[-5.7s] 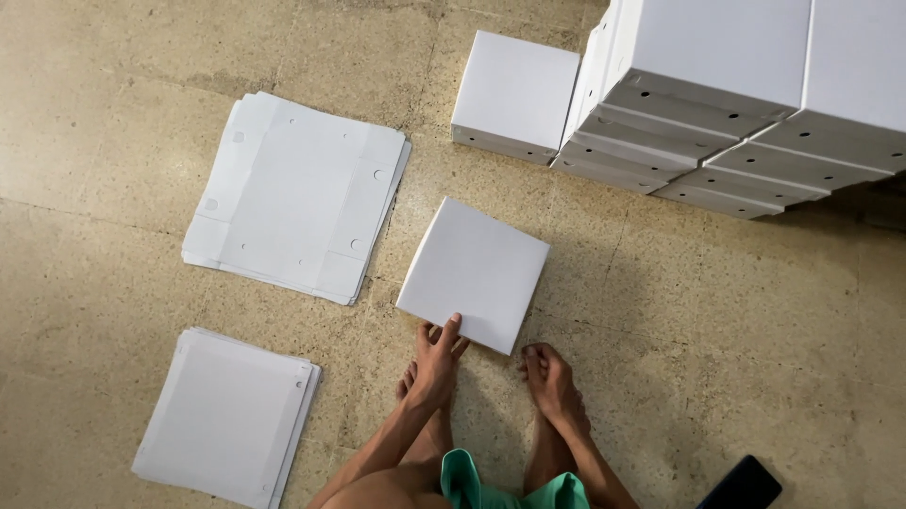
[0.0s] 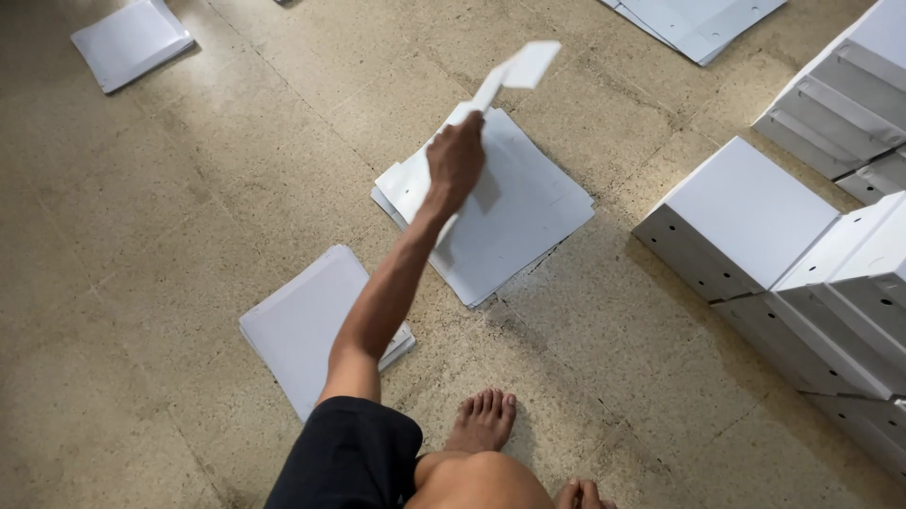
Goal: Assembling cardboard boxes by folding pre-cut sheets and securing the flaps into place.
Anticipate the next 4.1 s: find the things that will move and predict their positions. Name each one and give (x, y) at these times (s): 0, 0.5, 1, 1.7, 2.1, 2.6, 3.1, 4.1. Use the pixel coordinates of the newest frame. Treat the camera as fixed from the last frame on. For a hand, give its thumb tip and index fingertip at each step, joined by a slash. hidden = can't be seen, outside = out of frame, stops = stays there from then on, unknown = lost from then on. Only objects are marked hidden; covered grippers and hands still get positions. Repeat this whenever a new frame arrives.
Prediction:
grey and white pre-cut cardboard box sheet: (488, 96) (449, 113) (610, 306) (641, 413) (639, 415) (636, 408) stops
left hand: (476, 129)/(484, 129) (387, 148)/(395, 173) (502, 260)/(518, 248) (629, 382)/(618, 348) (627, 406)/(632, 380) (640, 361)/(629, 341) (643, 354)/(635, 311) (649, 365)/(671, 339)

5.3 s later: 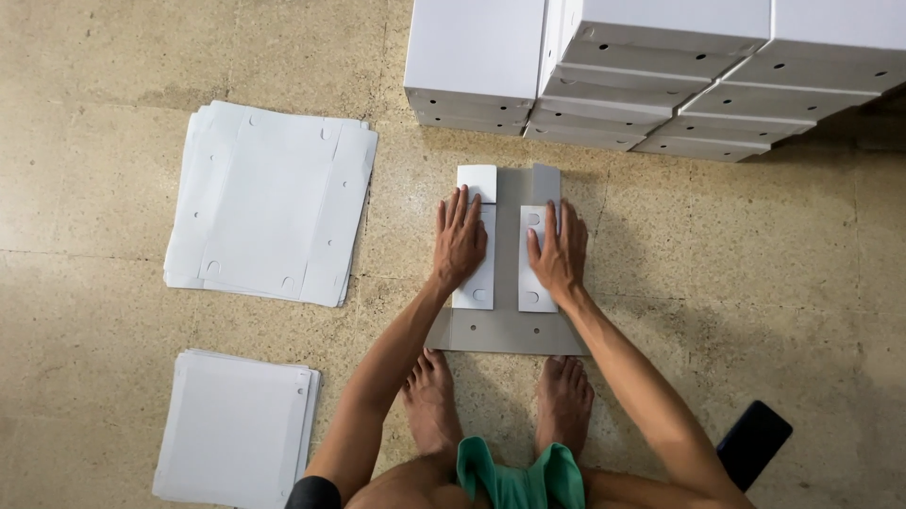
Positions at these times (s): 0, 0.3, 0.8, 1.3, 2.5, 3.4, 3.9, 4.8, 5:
grey and white pre-cut cardboard box sheet: (507, 259) (510, 267) (512, 260) (509, 257) (510, 255) (510, 251) (511, 242) stops
left hand: (479, 226)/(479, 195) (427, 251)/(415, 220) (437, 349)/(430, 327) (482, 360)/(480, 324) (490, 366)/(486, 319) (461, 328)/(460, 318) (461, 285)/(447, 287) (462, 272)/(449, 279) (460, 270)/(452, 275)
right hand: (531, 231)/(546, 202) (586, 284)/(598, 274) (579, 347)/(593, 334) (514, 355)/(533, 319) (505, 362)/(524, 322) (549, 322)/(555, 317) (559, 286)/(569, 292) (581, 266)/(571, 292) (586, 269)/(572, 292)

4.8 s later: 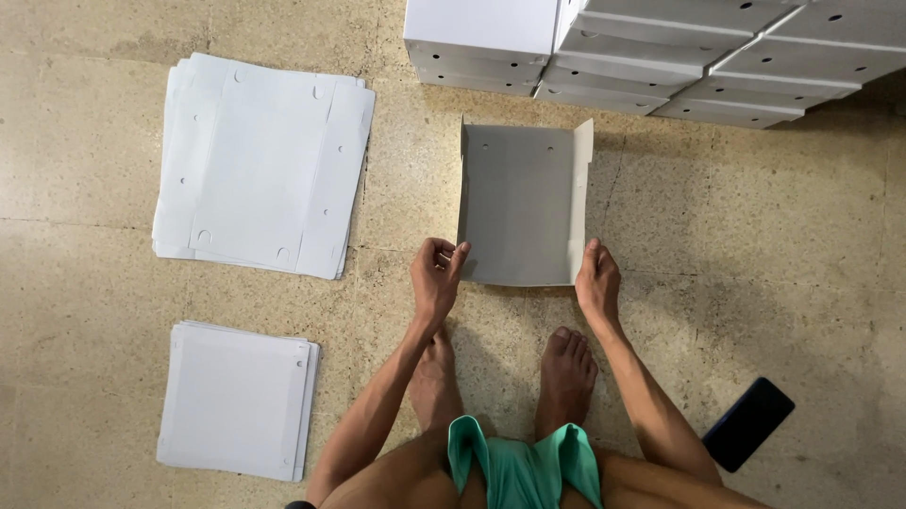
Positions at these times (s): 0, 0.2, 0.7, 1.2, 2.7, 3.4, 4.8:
grey and white pre-cut cardboard box sheet: (522, 206) (523, 205) (522, 211) (523, 212) (528, 225) (522, 227) (515, 226)
left hand: (466, 246)/(453, 253) (464, 244)/(456, 248) (470, 250)/(460, 251) (471, 273)/(464, 263) (473, 285)/(473, 275) (467, 287)/(456, 281) (431, 296)/(431, 260)
right hand: (596, 238)/(583, 265) (603, 242)/(585, 266) (574, 275)/(576, 270) (575, 276)/(579, 269) (570, 286)/(569, 303) (571, 283)/(569, 298) (556, 294)/(563, 298)

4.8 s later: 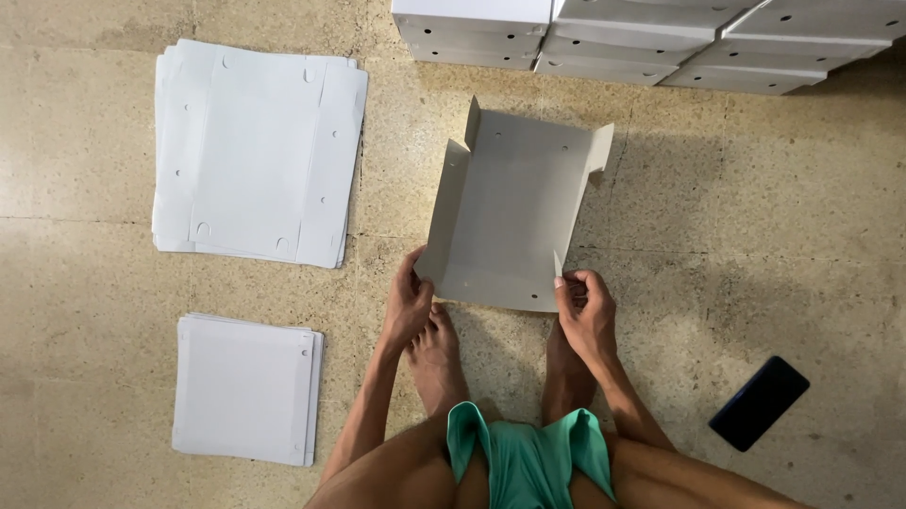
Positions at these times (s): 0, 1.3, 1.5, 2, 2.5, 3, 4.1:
grey and white pre-cut cardboard box sheet: (514, 209) (522, 208) (525, 206) (527, 203) (518, 203) (511, 196) (507, 185)
left hand: (429, 285)/(428, 248) (462, 263)/(447, 258) (458, 251)/(448, 259) (454, 246)/(446, 260) (563, 300)/(555, 283) (536, 292)/(526, 294) (519, 276)/(521, 267)
right hand: (558, 280)/(566, 282) (565, 277)/(568, 271) (565, 278)/(567, 271) (576, 271)/(576, 275) (575, 274)/(570, 286) (551, 286)/(554, 282) (543, 280)/(541, 295)

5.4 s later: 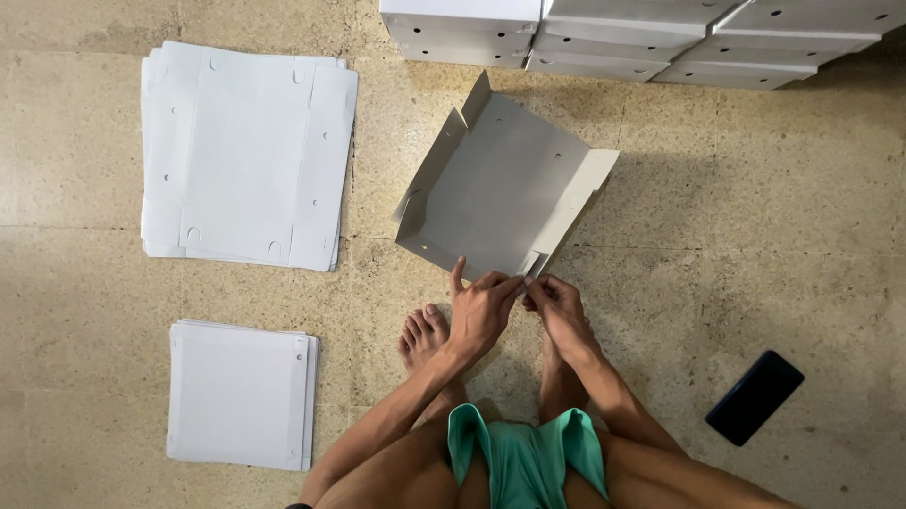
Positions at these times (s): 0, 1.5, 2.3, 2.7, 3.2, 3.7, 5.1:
grey and white pre-cut cardboard box sheet: (500, 184) (495, 193) (472, 229) (477, 226) (476, 228) (474, 229) (472, 219)
left hand: (518, 291)/(519, 282) (456, 254)/(425, 224) (553, 190)/(529, 169) (554, 172)/(547, 164) (540, 174)/(541, 180) (544, 182)/(543, 181) (531, 219)/(509, 192)
right hand: (526, 281)/(521, 290) (587, 220)/(612, 189) (539, 250)/(550, 225) (554, 220)/(557, 215) (554, 178)/(554, 195) (548, 180)/(548, 196) (541, 219)/(548, 207)

